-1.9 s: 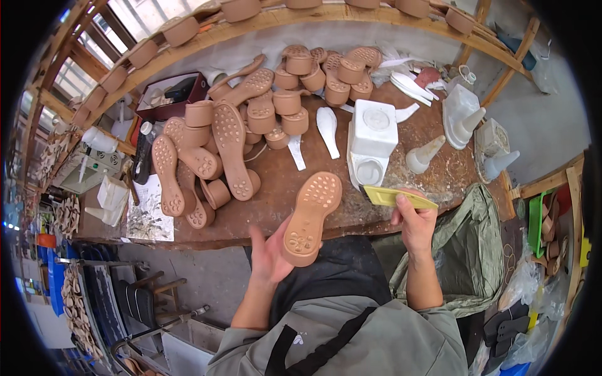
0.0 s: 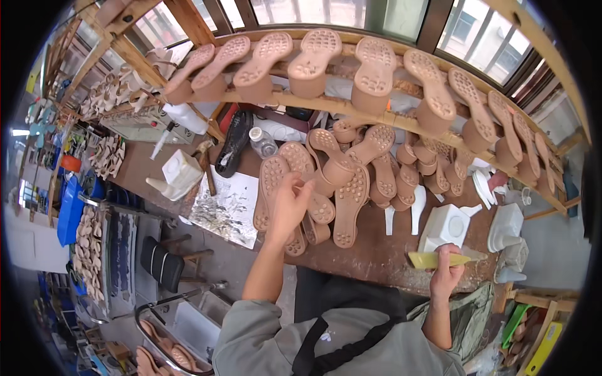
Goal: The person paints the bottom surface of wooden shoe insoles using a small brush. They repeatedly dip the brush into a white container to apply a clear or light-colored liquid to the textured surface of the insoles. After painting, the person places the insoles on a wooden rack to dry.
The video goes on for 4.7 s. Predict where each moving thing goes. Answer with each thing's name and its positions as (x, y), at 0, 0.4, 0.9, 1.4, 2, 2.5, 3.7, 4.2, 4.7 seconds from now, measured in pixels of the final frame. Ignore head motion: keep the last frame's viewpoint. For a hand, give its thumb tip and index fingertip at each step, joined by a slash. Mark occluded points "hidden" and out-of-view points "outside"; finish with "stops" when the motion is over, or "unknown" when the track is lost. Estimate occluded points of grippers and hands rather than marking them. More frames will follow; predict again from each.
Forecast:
yellow-handled brush: (438, 259) (415, 285) (394, 298) (428, 297) (423, 302) (451, 272) (440, 276) (437, 303) (446, 306)
tan heeled shoe sole: (331, 159) (322, 158) (367, 256) (423, 254) (397, 279) (382, 264) (378, 280) (393, 299) (403, 308)
tan heeled shoe sole: (349, 203) (349, 203) (349, 203) (334, 211) (334, 190) stops
left hand: (311, 176)/(300, 170) (348, 171)/(330, 141) (379, 302)/(362, 291) (357, 242)/(351, 227) (381, 292)/(405, 255) (386, 293)/(370, 253) (376, 315)/(378, 283) (371, 339)/(389, 307) (374, 331)/(402, 313)
right hand: (442, 248)/(439, 243) (415, 275)/(414, 266) (382, 301)/(374, 290) (425, 296)/(419, 280) (414, 315)/(407, 303) (453, 266)/(449, 265) (442, 273)/(440, 272) (437, 301)/(440, 295) (445, 307)/(448, 300)

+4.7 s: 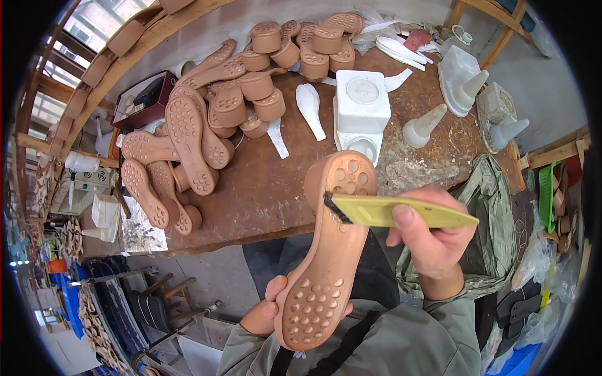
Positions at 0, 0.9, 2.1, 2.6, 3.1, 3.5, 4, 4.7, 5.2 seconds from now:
yellow-handled brush: (400, 211) (357, 283) (393, 186) (378, 162) (380, 188) (346, 228) (328, 309) (334, 339) (349, 340)
tan heeled shoe sole: (328, 251) (323, 241) (308, 197) (301, 181) (307, 179) (313, 196) (309, 238) (335, 283) (343, 291)
left hand: (260, 311)/(322, 263) (250, 268)/(317, 236) (335, 240)/(300, 195) (325, 223)/(268, 193) (335, 227)/(269, 206) (284, 282)/(280, 212) (268, 288)/(281, 221) (347, 325)/(281, 275) (338, 338)/(304, 270)
right hand: (396, 215)/(397, 198) (350, 287)/(357, 271) (393, 186)/(390, 181) (375, 163)/(375, 157) (381, 180)/(378, 178) (343, 231)/(346, 216) (326, 312)/(324, 298) (336, 337)/(322, 334) (349, 338)/(340, 337)

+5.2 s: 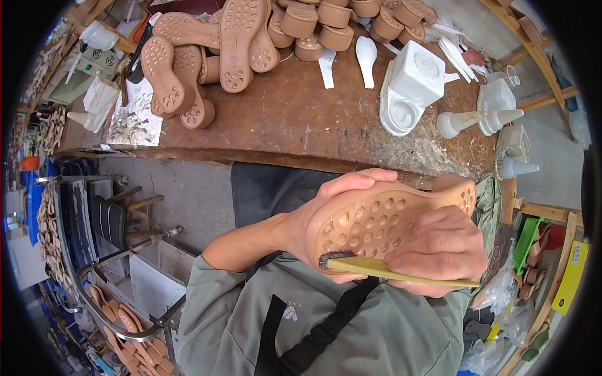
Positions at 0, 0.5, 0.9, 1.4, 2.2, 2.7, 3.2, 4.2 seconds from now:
yellow-handled brush: (397, 272) (413, 267) (425, 160) (395, 175) (386, 230) (386, 189) (425, 131) (419, 137)
tan heeled shoe sole: (393, 218) (393, 222) (349, 179) (355, 183) (352, 186) (350, 191) (354, 172) (374, 147)
left hand: (356, 280)/(371, 178) (356, 279)/(384, 179) (285, 144)/(360, 108) (293, 133)/(377, 115) (282, 131)/(374, 120) (307, 140)/(371, 131) (332, 175)/(360, 177) (349, 146)/(374, 153)
right hand: (390, 274)/(395, 263) (415, 268)/(413, 260) (423, 165)/(429, 145) (388, 178)/(398, 159) (380, 236)/(389, 219) (383, 202)/(389, 189) (423, 128)/(423, 125) (417, 137)/(416, 130)

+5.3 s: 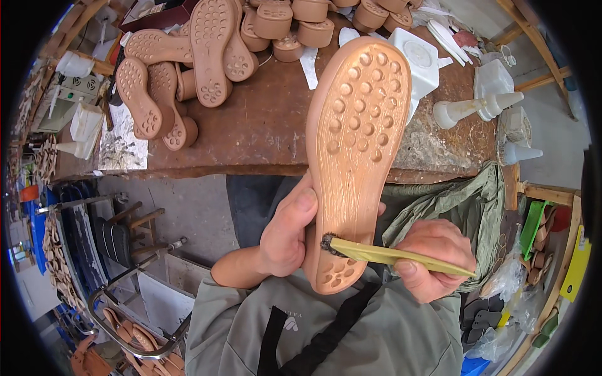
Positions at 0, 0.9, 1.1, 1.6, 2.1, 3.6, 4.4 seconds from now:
yellow-handled brush: (397, 258) (377, 316) (377, 317) (379, 309) (411, 265) (433, 97) outside
tan heeled shoe sole: (356, 164) (366, 212) (370, 224) (359, 249) (352, 249) (124, 50) hidden
left hand: (311, 190)/(359, 163) (336, 190)/(379, 193) (347, 200)/(386, 209) (361, 214)/(387, 231) (353, 219)/(380, 228) (107, 196)/(76, 111) unknown
right hand: (391, 261)/(402, 245) (373, 314)/(374, 306) (375, 318)/(371, 309) (377, 303)/(367, 302) (405, 272)/(396, 265) (441, 96)/(435, 95) outside

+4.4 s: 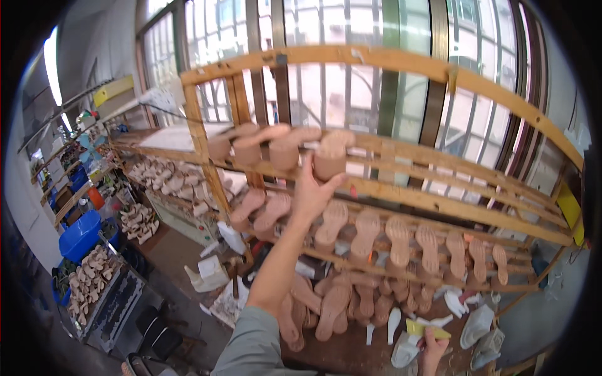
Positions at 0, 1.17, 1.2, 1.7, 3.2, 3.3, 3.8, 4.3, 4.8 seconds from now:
yellow-handled brush: (428, 330) (381, 375) outside (415, 370) (413, 368) (413, 369) (404, 375) (409, 374) outside
tan heeled shoe sole: (331, 311) (343, 354) (345, 357) (352, 364) (356, 371) (356, 374) outside outside outside
left hand: (342, 177)/(320, 153) (352, 366)/(354, 353) (353, 371)/(355, 356) outside/(344, 350) outside/(361, 372) outside outside outside outside
right hand: (429, 327)/(427, 330) outside/(381, 358) outside/(383, 360) (409, 366)/(411, 363) (415, 365)/(413, 365) (416, 367)/(414, 366) (404, 375)/(405, 371) (409, 374)/(410, 370) outside

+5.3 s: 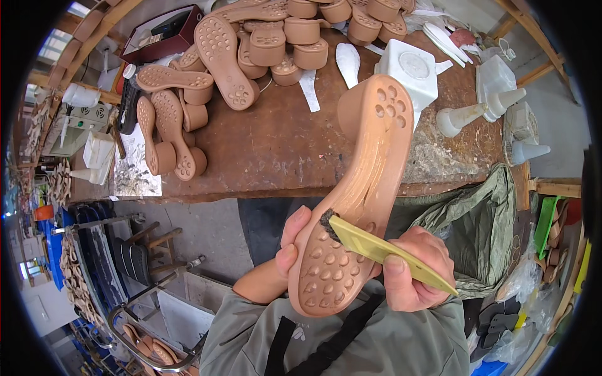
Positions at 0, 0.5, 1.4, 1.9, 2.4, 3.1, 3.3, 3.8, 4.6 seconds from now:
yellow-handled brush: (388, 253) (372, 288) (414, 140) (427, 160) (390, 211) (351, 310) (353, 320) (368, 326) (408, 293)
tan heeled shoe sole: (357, 198) (364, 192) (327, 144) (333, 140) (353, 169) (354, 227) (360, 242) (368, 270) (369, 270)
left hand: (264, 226)/(346, 196) (288, 203)/(364, 193) (344, 195)/(290, 149) (352, 198)/(298, 157) (322, 264)/(323, 179) (360, 288)/(281, 240) (353, 300)/(293, 237) (354, 316)/(329, 247) (342, 317)/(349, 221)
right hand: (383, 257)/(392, 241) (370, 286)/(374, 273) (412, 139)/(413, 135) (428, 153)/(426, 151) (387, 213)/(393, 198) (348, 312)/(352, 300) (352, 320)/(352, 314) (368, 324)/(365, 322) (413, 294)/(408, 280)

